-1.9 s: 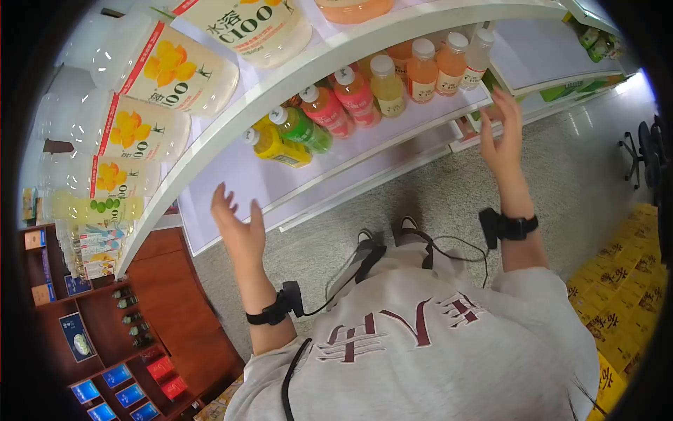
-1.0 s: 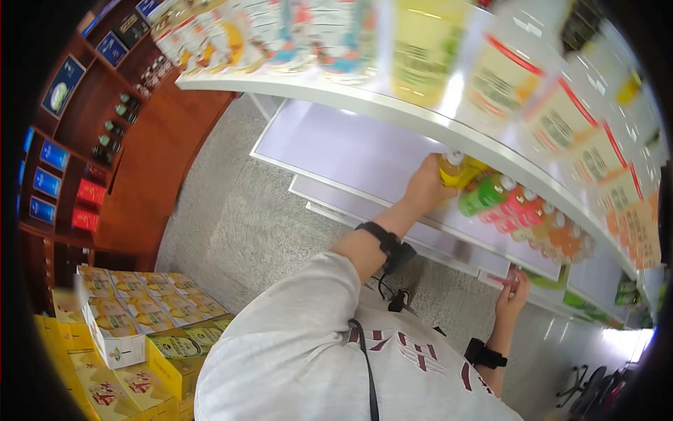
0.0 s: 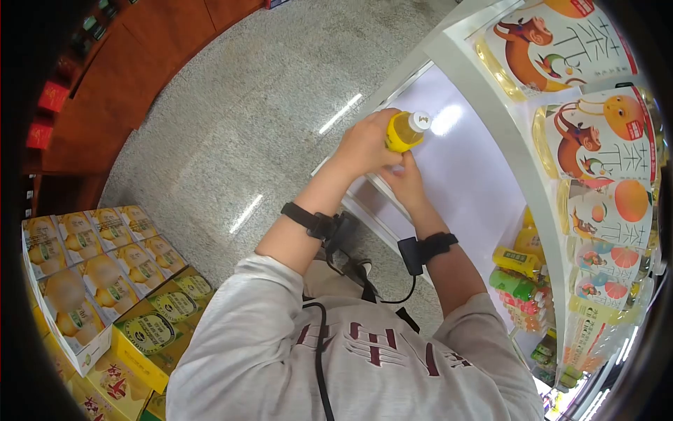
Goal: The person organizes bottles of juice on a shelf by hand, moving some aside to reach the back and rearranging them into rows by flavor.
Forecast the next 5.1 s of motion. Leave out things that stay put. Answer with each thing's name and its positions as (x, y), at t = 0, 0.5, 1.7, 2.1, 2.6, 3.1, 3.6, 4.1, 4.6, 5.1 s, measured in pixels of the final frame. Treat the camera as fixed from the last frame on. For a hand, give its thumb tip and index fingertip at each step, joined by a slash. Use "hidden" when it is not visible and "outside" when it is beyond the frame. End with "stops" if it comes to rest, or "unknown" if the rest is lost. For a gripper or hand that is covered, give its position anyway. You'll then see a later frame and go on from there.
yellow bottle with white cap: (405, 132) (398, 134) (369, 128) (375, 131) (375, 129) (372, 127) (382, 135) (386, 142) stops
yellow bottle with white cap: (518, 261) (518, 261) hidden (510, 258) (489, 216) (469, 210) (436, 190) (427, 180) (426, 175) (424, 175)
left hand: (400, 153)/(399, 112) (394, 155)/(396, 113) (376, 163)/(365, 140) (384, 165)/(368, 146) (375, 166)/(360, 149) (379, 167)/(363, 140) (350, 158)/(352, 129) (364, 161)/(375, 132) stops
right hand: (378, 169)/(393, 143) (378, 163)/(391, 139) (507, 254)/(512, 256) (502, 247)/(508, 252) (465, 214)/(481, 211) (439, 214)/(460, 209) (405, 191)/(427, 194) (396, 179)/(418, 185) (395, 174)/(421, 186) (391, 172)/(416, 189)

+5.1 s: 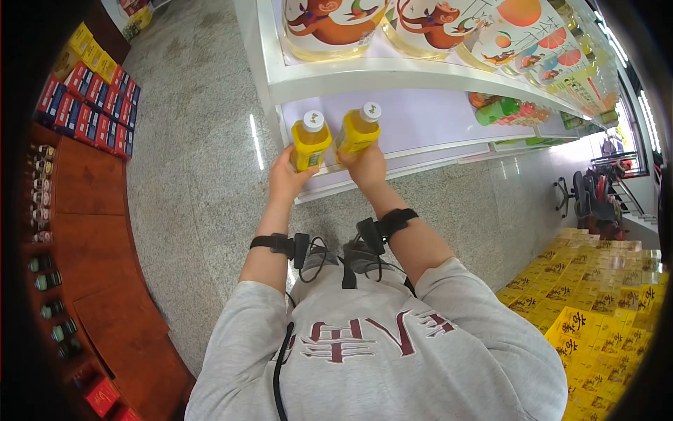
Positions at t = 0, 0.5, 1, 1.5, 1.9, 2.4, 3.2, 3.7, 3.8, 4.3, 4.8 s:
green tea bottle with white cap: (498, 109) (498, 109) (498, 109) (498, 109) (498, 109) (500, 106) (482, 103) (439, 114) (428, 115) (407, 121) (400, 122)
right hand: (337, 154)/(365, 142) (339, 158)/(364, 140) (425, 161)/(426, 160) (496, 151)/(493, 152) (502, 158)/(500, 157) (516, 174)/(514, 172) (504, 129)/(504, 124) (478, 98)/(488, 94) (472, 94)/(480, 94) (471, 95)/(480, 99) (461, 121)/(459, 110)

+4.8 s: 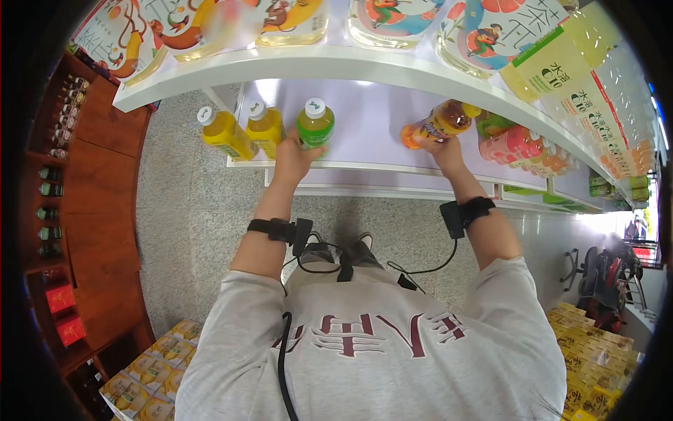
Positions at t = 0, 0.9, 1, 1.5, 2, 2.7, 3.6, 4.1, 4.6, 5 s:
dark tea bottle with yellow cap: (440, 123) (380, 131) (378, 132) (373, 133) (375, 130) (366, 131) stops
lime green bottle with white cap: (492, 124) (492, 124) (492, 124) (492, 124) (492, 124) hidden hidden (467, 126) (408, 130) (414, 133)
left hand: (324, 148)/(307, 130) (321, 158)/(305, 137) (320, 159)/(305, 137) (319, 161)/(306, 138) (320, 161)/(307, 138) (415, 182)/(408, 181) (489, 123)/(484, 110) (468, 121)/(459, 106) (419, 149)/(404, 131) (417, 154)/(403, 132)
right hand: (417, 140)/(423, 128) (363, 153)/(373, 138) (361, 152)/(371, 137) (358, 156)/(366, 139) (357, 157)/(362, 140) (510, 166)/(512, 163) (523, 189)/(522, 186) (510, 165)/(518, 155) (497, 150)/(507, 152) (496, 144)/(507, 143)

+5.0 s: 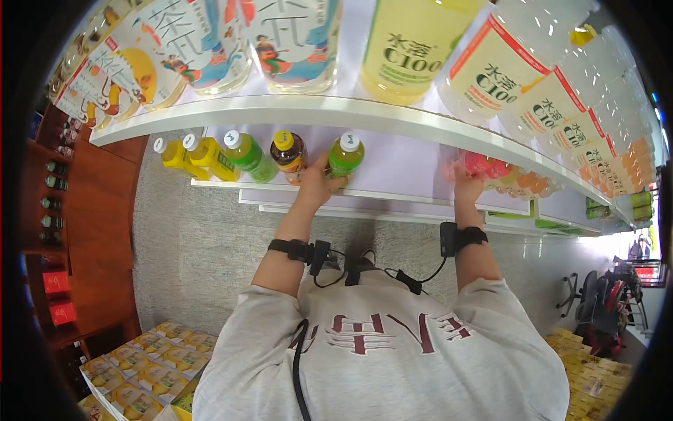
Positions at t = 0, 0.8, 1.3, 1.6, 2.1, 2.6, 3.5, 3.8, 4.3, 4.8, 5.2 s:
pink bottle with white cap: (470, 166) (408, 160) (395, 162) (392, 166) (394, 167) (388, 167) stops
left hand: (349, 178)/(338, 155) (347, 187)/(331, 163) (345, 187)/(329, 163) (345, 187)/(328, 163) (344, 187)/(327, 163) (346, 189)/(335, 176) (455, 190)/(454, 184) (326, 174)/(317, 166) (234, 175)/(213, 166) (232, 178)/(211, 168) (232, 178)/(209, 169)
right hand: (455, 164)/(471, 163) (392, 172)/(407, 162) (378, 176)/(396, 164) (373, 179)/(392, 167) (371, 179)/(394, 167) (393, 202)/(404, 199) (486, 212)/(481, 206) (458, 210)/(452, 205) (383, 190)/(382, 193) (347, 198)/(349, 206) (356, 202)/(358, 208)

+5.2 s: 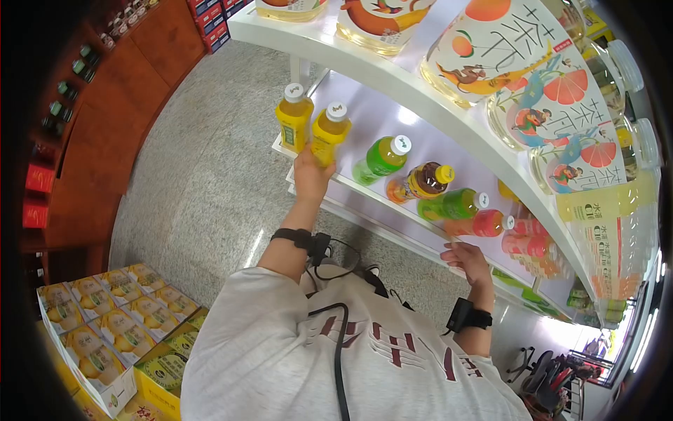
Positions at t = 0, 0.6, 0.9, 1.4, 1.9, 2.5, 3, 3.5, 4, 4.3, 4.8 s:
dark tea bottle with yellow cap: (422, 182) (422, 182) (422, 182) (419, 180) (406, 171) stops
lime green bottle with white cap: (453, 205) (453, 205) (453, 205) (453, 205) (453, 205) (453, 205) (457, 207) (450, 200) (437, 193) stops
pink bottle with white cap: (480, 224) (480, 224) (480, 224) (480, 224) (480, 224) (480, 224) (477, 222) (480, 221) (466, 213) (462, 209) (460, 209)
left hand: (334, 165)/(311, 144) (376, 184)/(361, 159) (370, 184)/(355, 160) (365, 181)/(347, 158) (365, 181)/(349, 157) (357, 182)/(347, 162) (438, 225)/(436, 198) (435, 219)/(428, 194) (422, 211)/(410, 186) stops
right hand: (455, 244)/(447, 247) (419, 224)/(422, 211) (394, 198)/(406, 189) (389, 196)/(404, 186) (378, 190)/(394, 178) (389, 199)/(407, 183) (466, 245)/(474, 237) (455, 231)/(466, 219) (440, 224)/(450, 209) (434, 222)/(445, 207) (433, 220)/(446, 202)

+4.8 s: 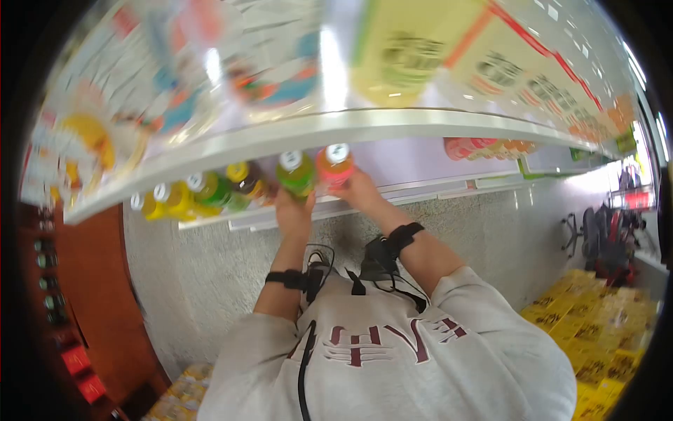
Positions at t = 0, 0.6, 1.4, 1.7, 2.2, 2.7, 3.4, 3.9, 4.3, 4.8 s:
pink bottle with white cap: hidden hidden hidden (419, 133) (370, 160) stops
pink bottle with white cap: (473, 146) (473, 146) (473, 146) (474, 139) (474, 144) (470, 142) (413, 156) stops
left hand: (312, 195)/(290, 181) (369, 215)/(352, 217) (454, 123)/(449, 108) (424, 139)/(414, 128) (387, 172)/(366, 161) (378, 183)/(358, 170) (372, 187)/(348, 172) stops
right hand: (329, 193)/(334, 166) (439, 171)/(440, 167) (467, 156)/(474, 148) (467, 158)/(477, 148) (467, 150)/(475, 145) (464, 148)/(472, 145) (409, 173)/(413, 154) (407, 178)/(408, 156) stops

